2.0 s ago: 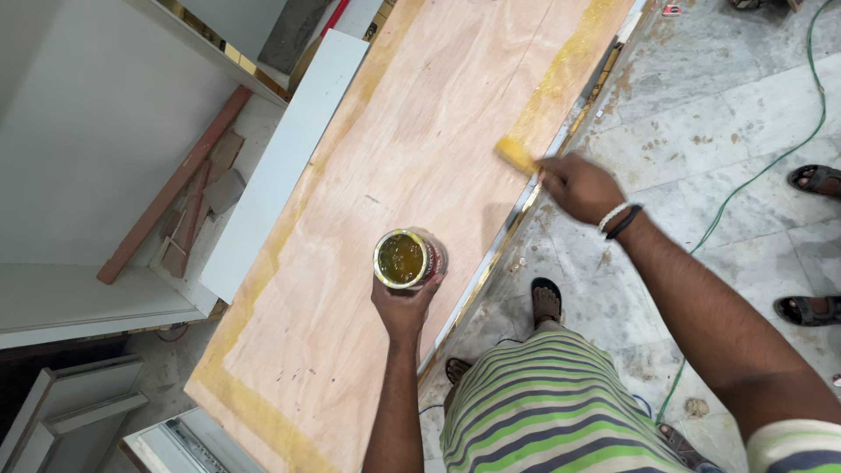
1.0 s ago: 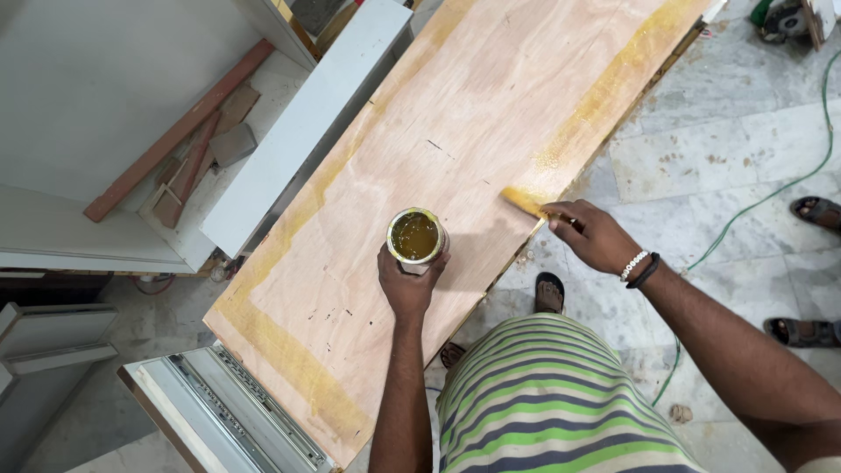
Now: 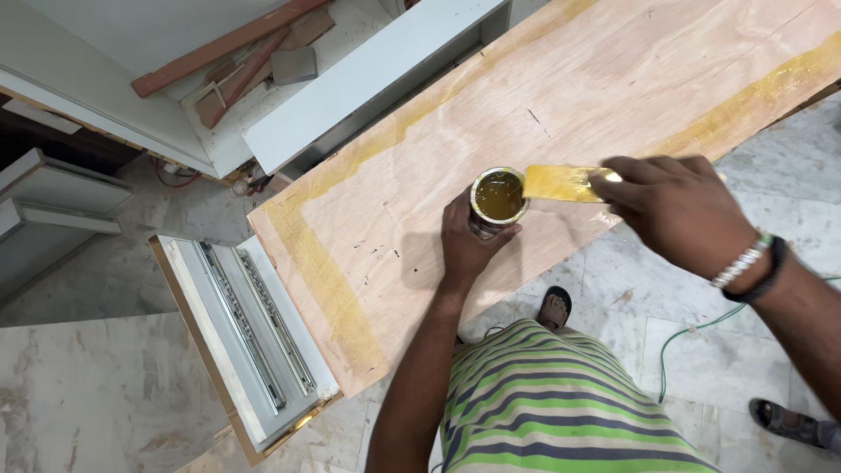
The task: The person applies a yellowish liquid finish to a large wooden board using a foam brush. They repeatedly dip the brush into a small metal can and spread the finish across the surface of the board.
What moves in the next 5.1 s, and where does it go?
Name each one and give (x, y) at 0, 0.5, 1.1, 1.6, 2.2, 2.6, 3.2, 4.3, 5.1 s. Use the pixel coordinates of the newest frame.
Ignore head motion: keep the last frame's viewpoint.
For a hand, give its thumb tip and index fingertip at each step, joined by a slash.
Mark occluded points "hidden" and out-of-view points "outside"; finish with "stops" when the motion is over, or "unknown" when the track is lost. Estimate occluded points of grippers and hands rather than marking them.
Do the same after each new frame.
small red metal can: (498, 201) (496, 205) (501, 201) (503, 199) (501, 202) (500, 201) (497, 215) (430, 275) (351, 329)
flat yellow-stained spreader strip: (585, 185) (505, 194) (554, 223) (562, 180) (632, 224) (631, 264) (660, 193) (577, 240) (611, 214)
left hand: (520, 229)/(478, 186) (524, 231)/(479, 187) (522, 231)/(478, 187) (522, 229)/(478, 185) (520, 230)/(477, 186) (519, 233)/(476, 187) (513, 247)/(474, 197) (459, 295)/(418, 264) (380, 348)/(344, 319)
right hand: (620, 211)/(597, 182) (516, 202)/(510, 197) (572, 221)/(560, 219) (591, 198)/(551, 212) (628, 245)/(639, 219) (644, 255)/(621, 266) (672, 211)/(666, 206) (579, 263)/(586, 247) (618, 233)/(616, 225)

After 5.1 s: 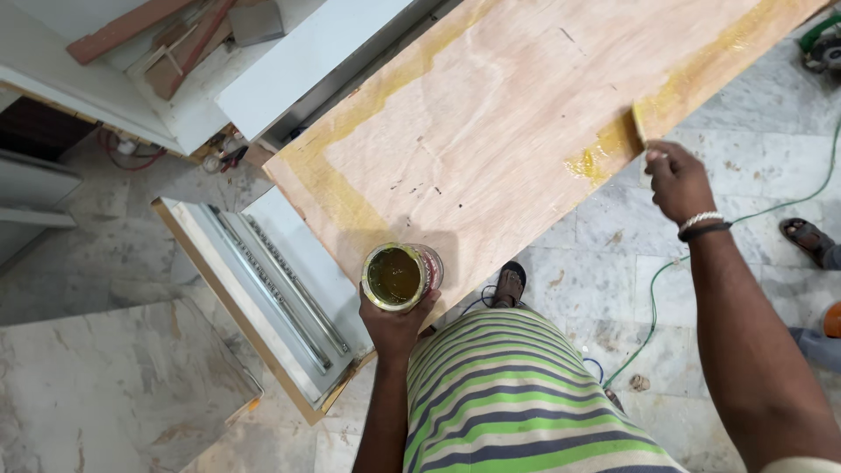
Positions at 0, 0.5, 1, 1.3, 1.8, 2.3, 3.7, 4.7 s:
small red metal can: (401, 275) (384, 275) (379, 289) (373, 309) (348, 326) (344, 339) (340, 350) (352, 351)
flat yellow-stained spreader strip: (643, 137) (560, 216) (579, 203) (484, 278) (533, 245) (457, 300) (540, 238) (562, 234)
left hand: (435, 290)/(391, 265) (420, 293)/(377, 270) (412, 306)/(372, 281) (406, 327)/(362, 302) (382, 347)/(339, 319) (379, 358)/(334, 329) (377, 365)/(335, 337) (388, 369)/(355, 339)
right hand: (653, 154)/(647, 148) (558, 240)/(565, 216) (583, 219)/(589, 206) (493, 298)/(491, 275) (534, 275)/(539, 256) (461, 333)/(466, 304) (541, 264)/(548, 243) (555, 258)/(570, 238)

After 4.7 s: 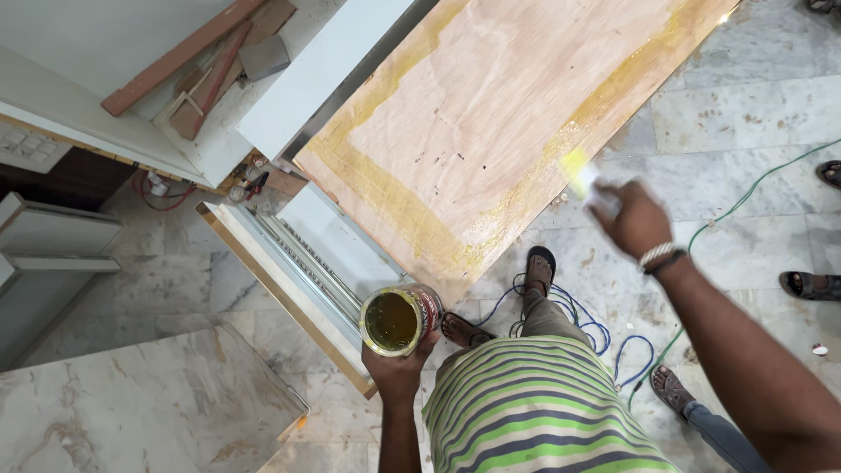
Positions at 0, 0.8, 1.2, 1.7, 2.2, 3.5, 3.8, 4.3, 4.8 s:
small red metal can: (399, 319) (457, 269) (490, 236) (487, 235) (475, 246) (435, 314) (334, 409) outside (215, 460)
flat yellow-stained spreader strip: (590, 184) (646, 134) (634, 181) (618, 191) (637, 164) (519, 166) (404, 243) (247, 433) (213, 370)
left hand: (437, 332)/(400, 308) (499, 282)/(457, 258) (529, 249)/(484, 224) (526, 249)/(489, 227) (513, 258)/(473, 237) (482, 335)/(412, 304) (377, 432)/(312, 406) outside (244, 457)/(208, 437)
right hand: (587, 208)/(599, 187) (670, 144)/(653, 152) (644, 165)/(631, 181) (629, 177)/(615, 192) (649, 155)/(630, 165) (538, 185)/(495, 180) (402, 276)/(380, 264) (270, 459)/(259, 444) (222, 402)/(214, 381)

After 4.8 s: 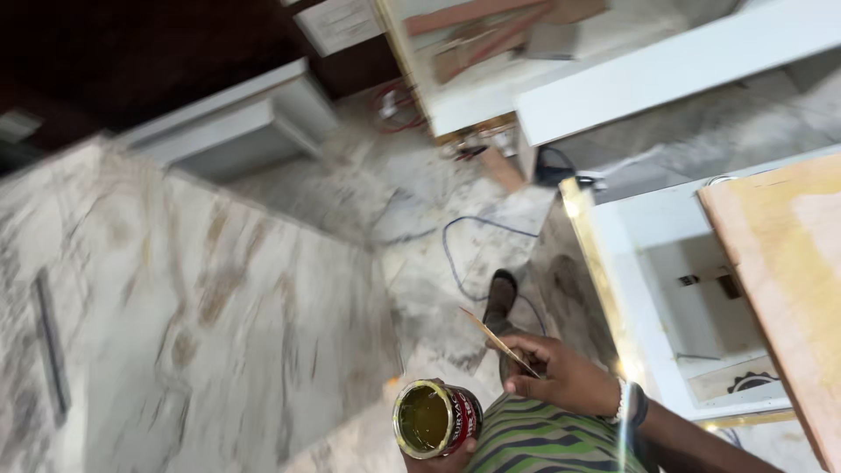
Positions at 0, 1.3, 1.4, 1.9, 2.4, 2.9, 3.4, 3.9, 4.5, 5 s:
small red metal can: (436, 419) (536, 13) (524, 3) outside (524, 12) (555, 96) (560, 156) (561, 125) stops
flat yellow-stained spreader strip: (503, 346) outside outside outside outside (632, 48) (649, 149) (640, 128) (674, 72) (644, 61)
round silver can lid: (719, 181) (719, 181) (714, 180) (690, 172) (667, 165) (561, 67) (570, 108) (566, 104) (561, 97) (553, 96)
left hand: (471, 439)/(431, 389) (521, 36)/(557, 16) (513, 27)/outside (519, 10)/outside (512, 31)/(546, 9) (526, 125)/(584, 78) (522, 170)/(599, 142) (524, 135)/(604, 112) (506, 109)/(612, 99) (556, 94)/(611, 101)
right hand: (508, 386)/(493, 354) (682, 118)/(722, 128) (691, 174)/(746, 186) (679, 203)/(714, 211) (680, 173)/(691, 178) (574, 107)/(675, 85) (592, 144)/(682, 160) (581, 123)/(652, 177) (555, 121)/(606, 176) (546, 122)/(602, 170)

